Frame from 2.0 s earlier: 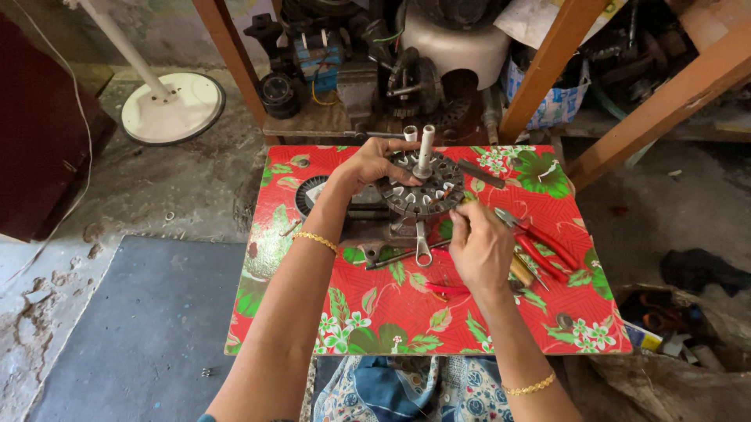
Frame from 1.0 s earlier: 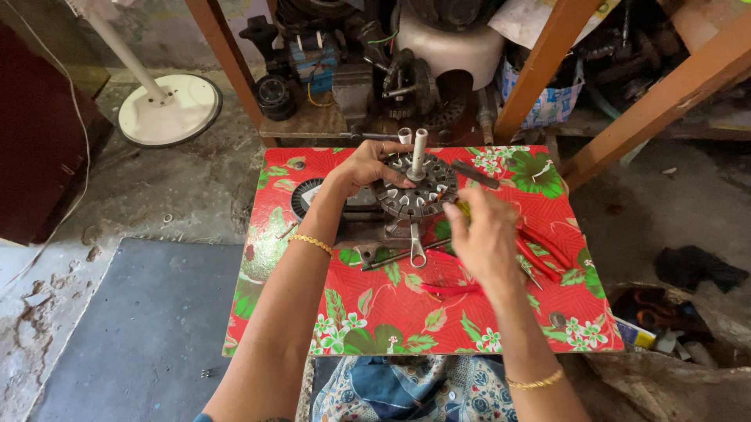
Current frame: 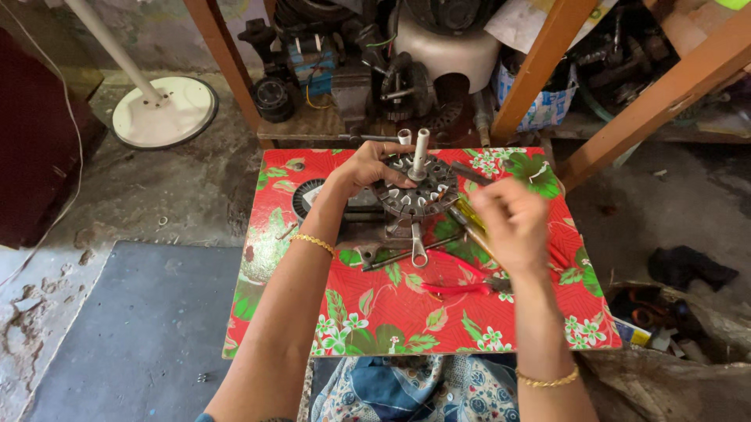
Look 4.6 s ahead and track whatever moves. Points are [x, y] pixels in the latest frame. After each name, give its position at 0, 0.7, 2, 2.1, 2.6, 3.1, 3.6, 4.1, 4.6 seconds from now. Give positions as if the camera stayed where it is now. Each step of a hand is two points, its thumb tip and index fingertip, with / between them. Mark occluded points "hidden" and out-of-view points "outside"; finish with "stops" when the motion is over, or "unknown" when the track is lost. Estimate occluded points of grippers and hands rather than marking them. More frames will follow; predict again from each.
black spool of copper wire: [312, 203] [312, 203] [312, 203] [336, 215] [410, 211] [456, 208] [481, 192] [441, 201] [428, 203]
left hand: [407, 189]/[418, 151] [408, 187]/[419, 149] [388, 182]/[375, 132] [366, 201]/[343, 137] [364, 230]/[359, 163] [429, 231]/[396, 169] [434, 208]/[398, 160] [420, 215]/[388, 169] [381, 214]/[374, 175]
right hand: [479, 195]/[481, 201] [443, 231]/[444, 237] [437, 232]/[448, 220] [424, 241]/[435, 226] [367, 278]/[388, 220] [419, 258]/[407, 253] [409, 264]/[413, 270] [422, 260]/[420, 261] [428, 234]/[422, 242]

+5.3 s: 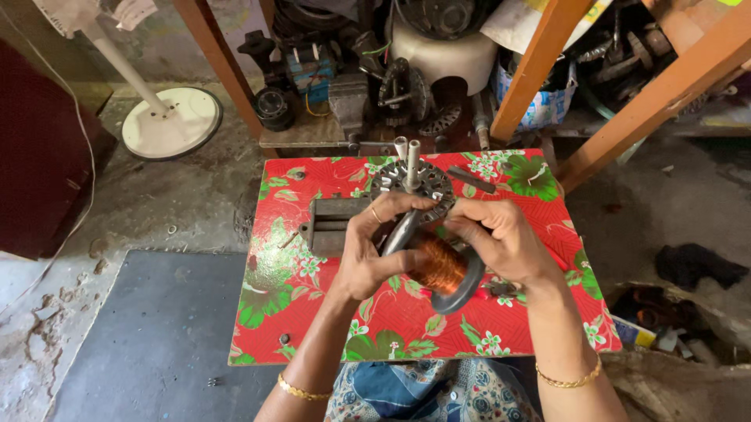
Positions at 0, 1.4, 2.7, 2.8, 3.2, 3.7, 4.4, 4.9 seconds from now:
black spool of copper wire: [434, 261] [509, 326] [392, 243] [388, 240] [408, 242] [342, 223] [360, 232] [396, 262]
left hand: [421, 259]/[423, 205] [471, 295]/[508, 289] [353, 237]/[381, 225] [349, 238]/[376, 222] [366, 234]/[389, 225] [291, 224]/[313, 204] [310, 226]/[330, 210] [366, 258]/[375, 199]
right hand: [447, 226]/[448, 235] [609, 345]/[616, 355] [606, 216]/[598, 254] [615, 205]/[599, 248] [611, 167]/[582, 204] [515, 259]/[536, 161] [382, 287]/[373, 278] [404, 222]/[410, 220]

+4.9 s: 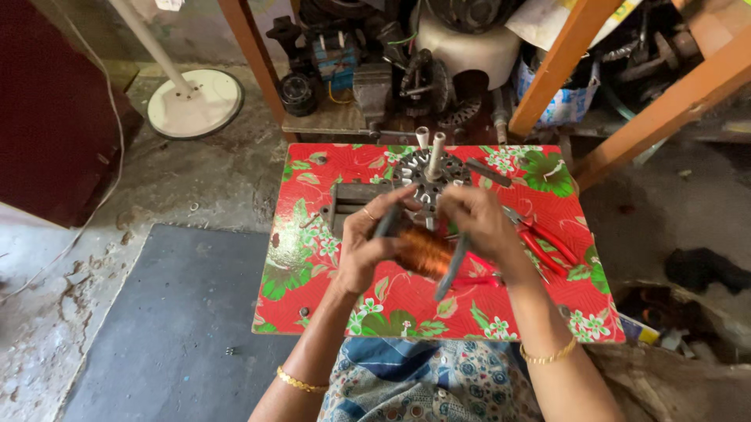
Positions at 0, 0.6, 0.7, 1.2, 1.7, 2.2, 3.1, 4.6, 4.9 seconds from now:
black spool of copper wire: [422, 251] [440, 290] [435, 254] [422, 271] [401, 240] [408, 250] [418, 234] [438, 254] [379, 225]
left hand: [397, 244]/[408, 191] [424, 266]/[455, 231] [400, 237]/[431, 210] [392, 252]/[420, 237] [364, 228]/[396, 212] [371, 234]/[403, 222] [382, 220]/[413, 212] [408, 249]/[425, 204] [349, 228]/[358, 200]
right hand: [430, 216]/[436, 215] [453, 257]/[447, 263] [458, 258]/[450, 253] [534, 272]/[532, 264] [530, 276]/[530, 273] [538, 295]/[551, 292] [529, 253]/[539, 208] [460, 272]/[461, 261] [454, 274]/[456, 274]

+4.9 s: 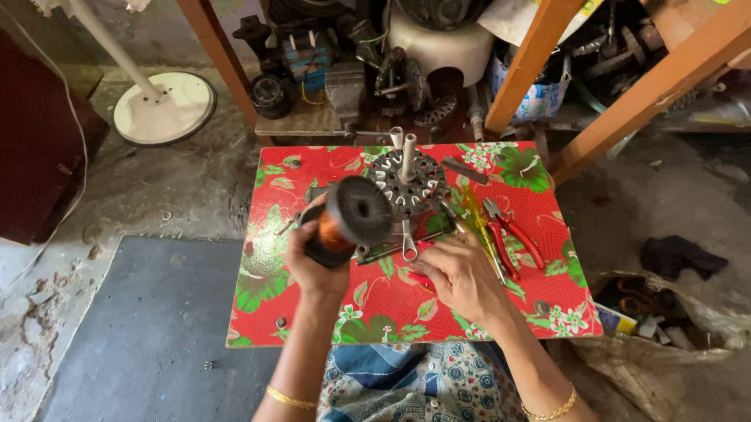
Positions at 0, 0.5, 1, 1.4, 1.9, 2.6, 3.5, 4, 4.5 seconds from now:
black spool of copper wire: [345, 220] [325, 219] [328, 223] [315, 207] stops
left hand: [309, 227]/[319, 196] [341, 224]/[347, 184] [366, 193]/[347, 174] [383, 167]/[367, 151] [384, 163]/[370, 155] [382, 163]/[365, 161] stops
right hand: [420, 267]/[423, 267] [451, 244]/[454, 243] [431, 214]/[444, 222] [452, 224]/[454, 227] [482, 229]/[477, 231] [436, 201]/[441, 212] [441, 217]/[441, 227] [442, 199]/[452, 191] [415, 233]/[419, 243]

